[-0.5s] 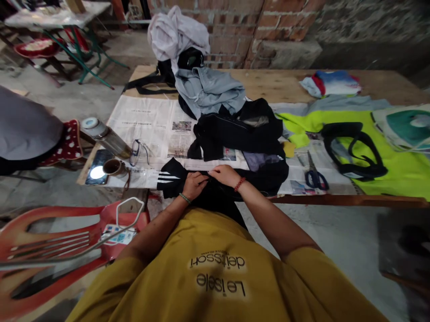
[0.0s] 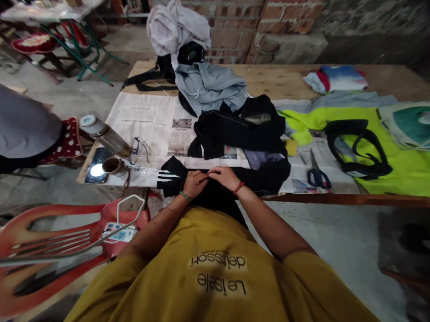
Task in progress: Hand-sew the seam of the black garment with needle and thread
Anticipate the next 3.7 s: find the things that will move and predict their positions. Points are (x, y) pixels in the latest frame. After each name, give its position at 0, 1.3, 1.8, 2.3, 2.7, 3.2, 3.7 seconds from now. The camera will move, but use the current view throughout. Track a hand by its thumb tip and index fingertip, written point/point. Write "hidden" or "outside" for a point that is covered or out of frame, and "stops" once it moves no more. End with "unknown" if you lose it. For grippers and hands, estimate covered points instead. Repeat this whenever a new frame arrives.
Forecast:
needle with white thread: (208, 174) (209, 170) (207, 172) (209, 169) (208, 168) (209, 171) (214, 165)
left hand: (206, 178)/(209, 177) (206, 179)/(207, 177) (206, 179)/(208, 178) (208, 180)/(209, 180) (206, 176)/(208, 176) (209, 177)/(210, 176) (212, 187)/(211, 177)
right hand: (210, 175)/(207, 175) (210, 168)/(208, 170) (208, 173)/(206, 173) (209, 170)/(209, 170) (209, 167)/(210, 167) (208, 170)/(209, 170) (214, 157)/(216, 158)

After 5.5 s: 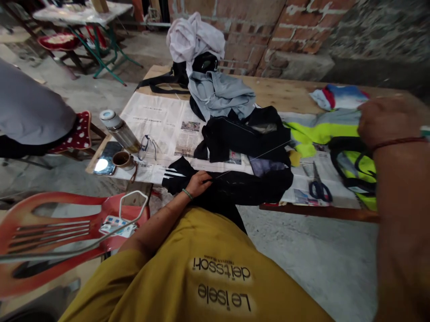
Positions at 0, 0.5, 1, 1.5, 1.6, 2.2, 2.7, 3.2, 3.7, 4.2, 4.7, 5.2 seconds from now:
black garment with white stripes: (236, 184) (237, 185) (237, 185) (233, 185) (235, 185) (233, 185) (234, 185) (237, 185) (236, 185) (235, 185) (246, 184) (245, 184)
needle with white thread: (289, 142) (273, 155) (258, 167) (244, 178) (247, 176) (249, 175) (249, 176) (252, 175) (252, 176) (241, 167) (216, 181) (213, 180)
left hand: (210, 181)/(212, 180) (211, 181)/(212, 180) (212, 180)/(213, 181) (210, 180)/(212, 180) (208, 180)/(211, 180) (167, 174)/(169, 172) (190, 171)/(195, 162) (216, 181)/(221, 174) (209, 181)/(209, 182) (208, 188)/(209, 186) stops

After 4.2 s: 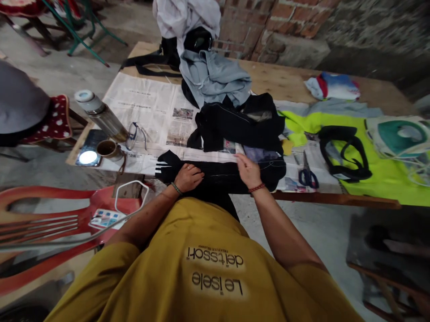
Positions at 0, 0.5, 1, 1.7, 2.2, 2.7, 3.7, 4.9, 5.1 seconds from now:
black garment with white stripes: (230, 174) (240, 173) (240, 173) (238, 174) (237, 174) (237, 174) (223, 175) (233, 175) (233, 175)
needle with white thread: (236, 156) (211, 171) (208, 170) (203, 167) (203, 166) (203, 166) (223, 163) (205, 178) (205, 177)
right hand: (238, 160)/(233, 157) (215, 173)/(210, 173) (212, 173)/(207, 173) (204, 166)/(204, 170) (202, 164)/(205, 168) (203, 164)/(205, 170) (223, 160)/(220, 166) (204, 179)/(204, 182) (206, 180)/(204, 181)

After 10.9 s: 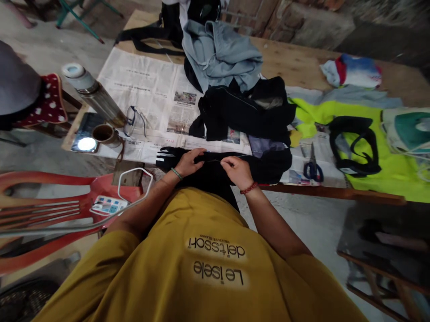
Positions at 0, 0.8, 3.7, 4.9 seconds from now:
black garment with white stripes: (228, 165) (242, 167) (235, 167) (231, 164)
needle with white thread: (220, 161) (210, 149) (312, 96) (249, 148)
left hand: (202, 162)/(206, 152) (203, 163)/(207, 151) (203, 159)/(205, 147) (170, 141)/(172, 125)
right hand: (223, 163)/(220, 164) (212, 140)/(207, 138) (295, 105)/(291, 105) (250, 149)/(247, 146)

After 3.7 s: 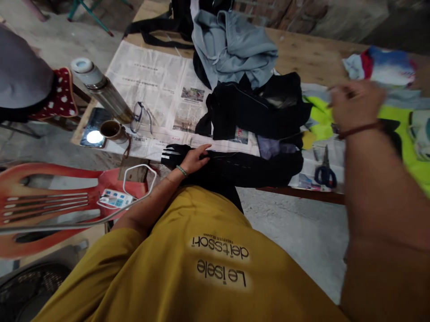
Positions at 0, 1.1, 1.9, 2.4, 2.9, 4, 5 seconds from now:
black garment with white stripes: (241, 168) (236, 165) (237, 165) (238, 165) (236, 163) (236, 164) (241, 145)
needle with white thread: (331, 95) (257, 149) (256, 149) (257, 149) (256, 150) (260, 149) (271, 144)
left hand: (207, 159)/(210, 146) (175, 139)/(177, 123) (188, 159)/(185, 151) (183, 159)/(180, 157) (193, 129)/(195, 125) (185, 141)/(185, 140) (172, 136)/(171, 137)
right hand: (310, 104)/(305, 105) (257, 150)/(254, 146) (258, 149)/(255, 146) (258, 149)/(256, 146) (259, 149)/(255, 146) (261, 149)/(257, 146) (274, 145)/(268, 142)

